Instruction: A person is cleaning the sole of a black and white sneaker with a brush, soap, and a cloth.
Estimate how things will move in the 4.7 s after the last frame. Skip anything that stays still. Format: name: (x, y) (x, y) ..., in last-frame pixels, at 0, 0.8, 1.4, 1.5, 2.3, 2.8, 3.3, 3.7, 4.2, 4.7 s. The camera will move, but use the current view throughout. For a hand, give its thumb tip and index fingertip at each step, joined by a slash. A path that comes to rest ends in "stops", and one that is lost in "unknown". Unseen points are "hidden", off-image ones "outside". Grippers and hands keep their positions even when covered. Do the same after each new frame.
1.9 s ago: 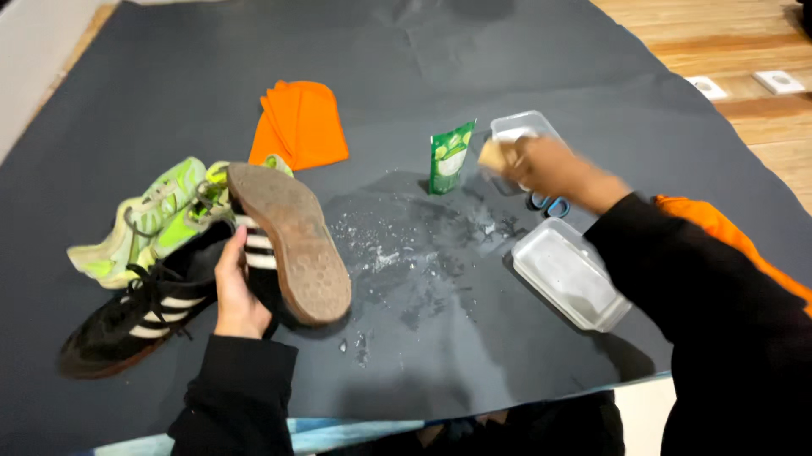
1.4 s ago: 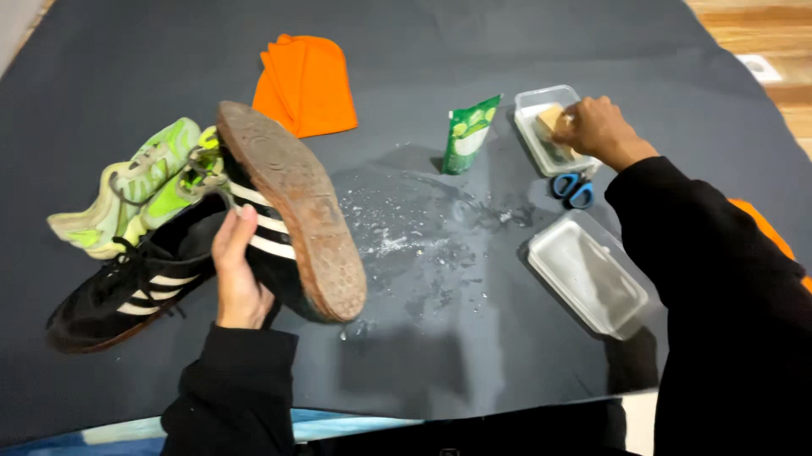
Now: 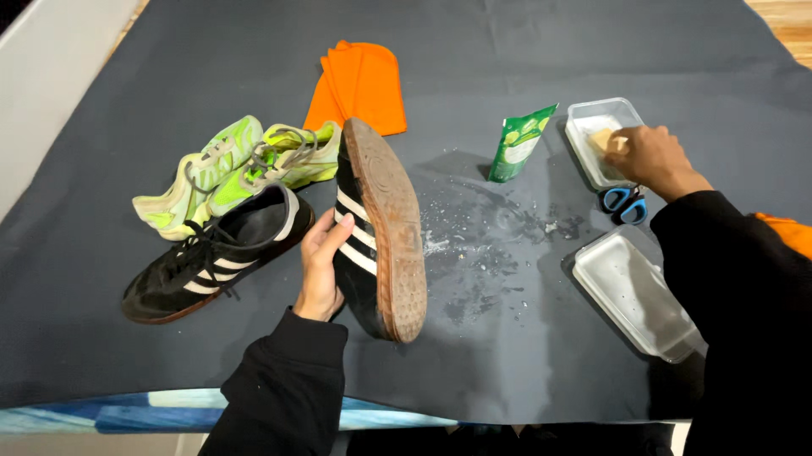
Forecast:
black sneaker with white stripes and brown sole: (378, 232) (393, 241) (436, 234) (436, 232) (415, 225) (413, 222) (413, 221) (398, 226) (407, 230) (413, 235)
wooden scrub brush: (608, 144) (597, 141) (602, 139) (600, 141) (570, 167) (557, 185) (547, 194) (565, 175) (571, 174) (461, 224)
clear plastic container with hinged lid: (622, 225) (622, 225) (622, 225) (622, 225) (609, 222) (595, 236) (585, 242) (600, 239) stops
left hand: (351, 219)/(358, 197) (361, 215)/(365, 207) (412, 204)/(405, 193) (413, 199)/(412, 189) (396, 198)/(391, 190) (396, 196)/(392, 190) (385, 197)/(383, 192) (383, 202)/(381, 195) (395, 209)/(393, 199) (400, 214)/(395, 206)
right hand: (608, 156)/(611, 137) (603, 145)/(608, 143) (612, 147)/(611, 147) (609, 149)/(609, 145) (567, 173)/(573, 166) (561, 191)/(563, 189) (549, 203)/(555, 195) (567, 192)/(567, 179) (568, 188)/(581, 158) (473, 242)/(472, 199)

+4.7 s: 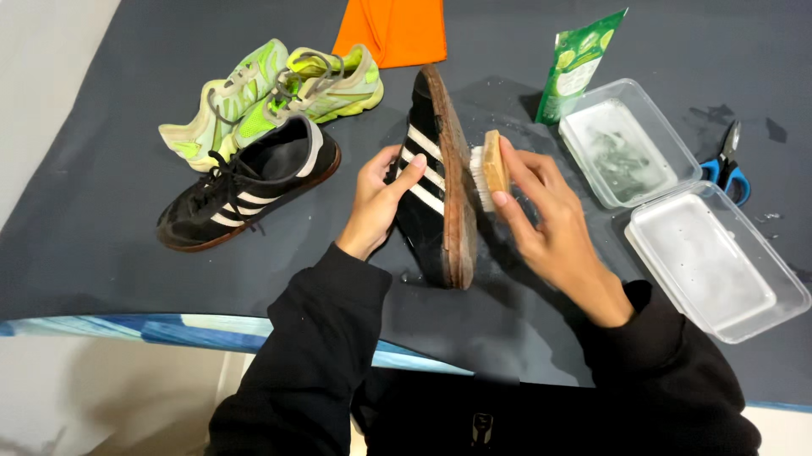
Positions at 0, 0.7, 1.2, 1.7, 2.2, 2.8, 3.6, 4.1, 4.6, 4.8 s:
black sneaker with white stripes and brown sole: (438, 180) (420, 187) (422, 187) (422, 190) (411, 192) (414, 198) stops
wooden scrub brush: (490, 170) (458, 201) (464, 198) (471, 189) (464, 222) (450, 229) (463, 211) (455, 231) (446, 240) (448, 212)
left hand: (424, 155)/(420, 146) (419, 162)/(408, 154) (413, 162)/(405, 151) (419, 171)/(408, 160) (403, 169)/(401, 153) (413, 177)/(416, 161) stops
right hand: (503, 191)/(505, 140) (466, 227)/(444, 206) (472, 224)/(448, 198) (478, 215)/(455, 186) (485, 242)/(451, 215) (449, 247)/(461, 207) (473, 235)/(445, 213) (457, 260)/(440, 236) (447, 266)/(432, 239) (452, 239)/(438, 216)

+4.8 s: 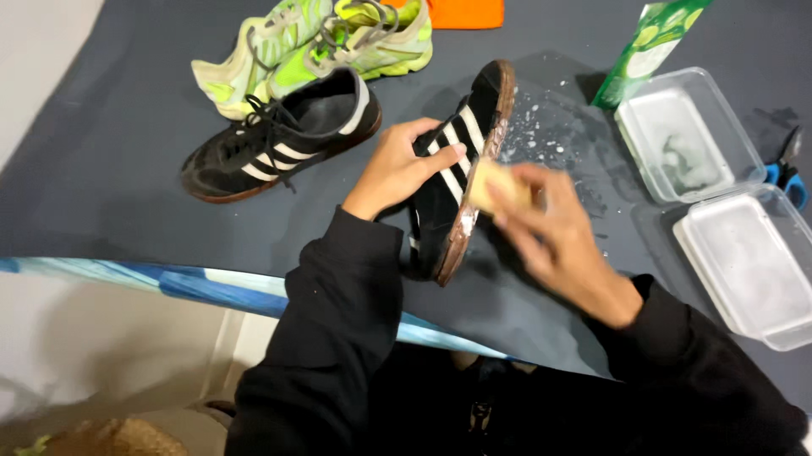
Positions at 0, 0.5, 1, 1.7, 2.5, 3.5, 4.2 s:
black sneaker with white stripes and brown sole: (462, 171) (462, 175) (462, 174) (460, 171) (445, 172) (445, 123) (445, 116)
wooden scrub brush: (501, 189) (497, 215) (484, 258) (466, 276) (492, 162) (698, 118) (684, 115)
left hand: (469, 150)/(460, 134) (468, 157)/(459, 139) (468, 156)/(461, 139) (467, 153)/(460, 137) (425, 145)/(423, 133) (419, 111)/(422, 85) (415, 113)/(421, 78)
right hand: (501, 218)/(491, 193) (503, 239)/(487, 226) (502, 244)/(501, 216) (519, 225)/(505, 212) (495, 187)/(487, 177) (684, 130)/(705, 89) (678, 140)/(703, 83)

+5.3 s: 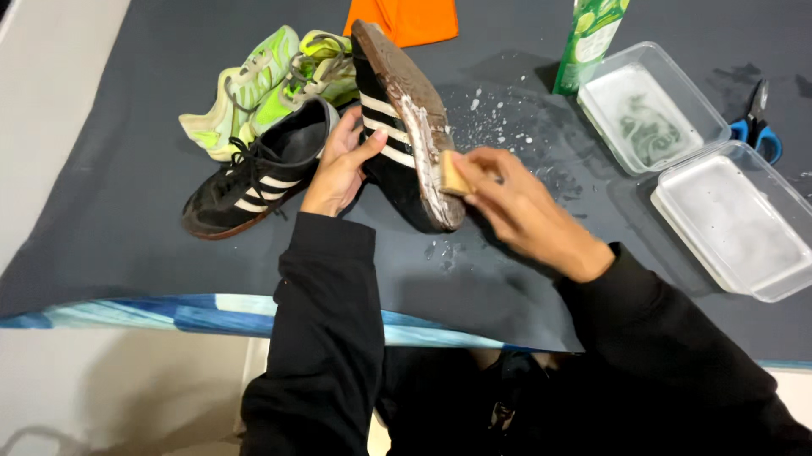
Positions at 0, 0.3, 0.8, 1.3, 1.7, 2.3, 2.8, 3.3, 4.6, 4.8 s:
wooden scrub brush: (462, 175) (463, 182) (456, 203) (463, 213) (479, 196) (449, 159) (461, 138) (465, 158) (471, 149) (456, 150)
right hand: (471, 199)/(454, 163) (474, 205)/(458, 177) (468, 226)/(447, 193) (488, 231)/(449, 205) (494, 218)/(465, 187) (457, 186)/(444, 156) (474, 165)/(465, 128) (475, 189)/(463, 146) (482, 171)/(468, 142) (463, 179)/(454, 145)

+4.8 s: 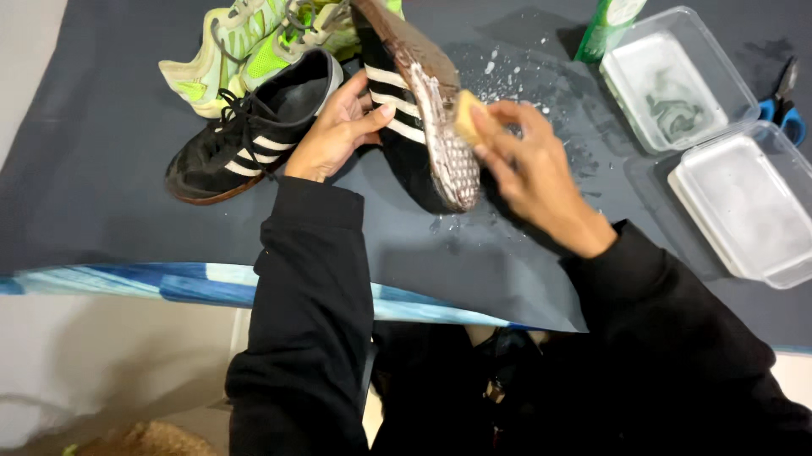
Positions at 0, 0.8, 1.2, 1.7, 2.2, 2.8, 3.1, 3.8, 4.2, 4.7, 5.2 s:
black sneaker with white stripes and brown sole: (416, 105) (384, 124) (388, 135) (382, 132) (404, 139) (399, 148) (394, 149) (402, 148) (399, 144) (403, 134) (395, 141)
wooden scrub brush: (472, 119) (547, 98) (763, 32) (669, 79) (640, 28) (431, 73) (436, 87) (452, 94) (429, 108) (464, 104) (430, 142)
left hand: (393, 107)/(395, 69) (371, 110)/(378, 86) (371, 80)/(343, 116) (364, 82)/(374, 106) (385, 88)/(403, 72) (386, 94)/(403, 96) (373, 103)/(388, 106) (387, 93)/(400, 107) (382, 92)/(397, 112) (385, 91)/(397, 114) (386, 91)/(360, 123)
right hand: (477, 151)/(471, 113) (546, 119)/(551, 80) (750, 56)/outside (669, 88)/(687, 43) (629, 46)/outside (433, 93)/(438, 46) (442, 110)/(444, 66) (451, 108)/(459, 73) (433, 136)/(436, 102) (462, 125)/(477, 74) (437, 180)/(418, 139)

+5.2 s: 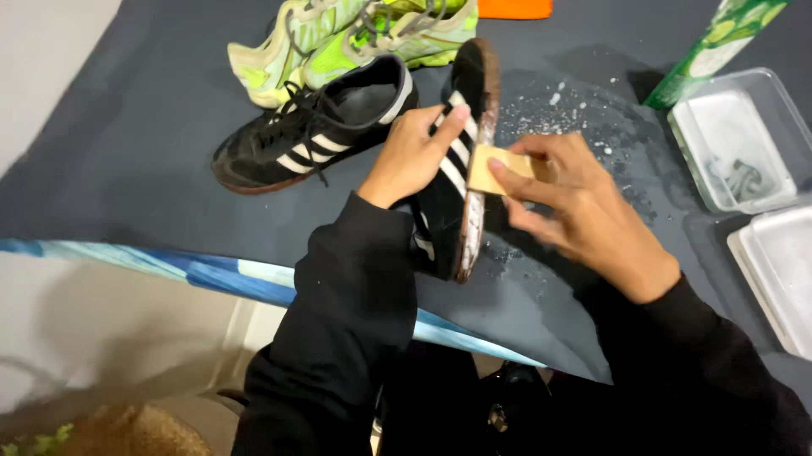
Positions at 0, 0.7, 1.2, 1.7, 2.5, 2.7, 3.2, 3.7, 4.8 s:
black sneaker with white stripes and brown sole: (462, 162) (453, 167) (456, 167) (453, 169) (457, 168) (454, 167) (454, 136) (456, 133) (479, 194)
wooden scrub brush: (504, 171) (502, 148) (494, 161) (511, 103) (500, 203) (507, 154) (650, 176) (762, 127) (605, 85)
left hand: (465, 110)/(426, 139) (464, 114)/(422, 140) (469, 114)/(433, 145) (467, 116)/(421, 141) (468, 116)/(426, 143) (465, 116)/(419, 138) (421, 85)/(445, 81) (404, 81)/(448, 77) (507, 128)/(448, 155)
right hand: (504, 210)/(492, 166) (494, 181)/(494, 157) (484, 155)/(496, 195) (525, 132)/(506, 93) (506, 248)/(489, 199) (505, 186)/(503, 169) (648, 208)/(680, 139) (753, 140)/(773, 100) (614, 96)/(645, 29)

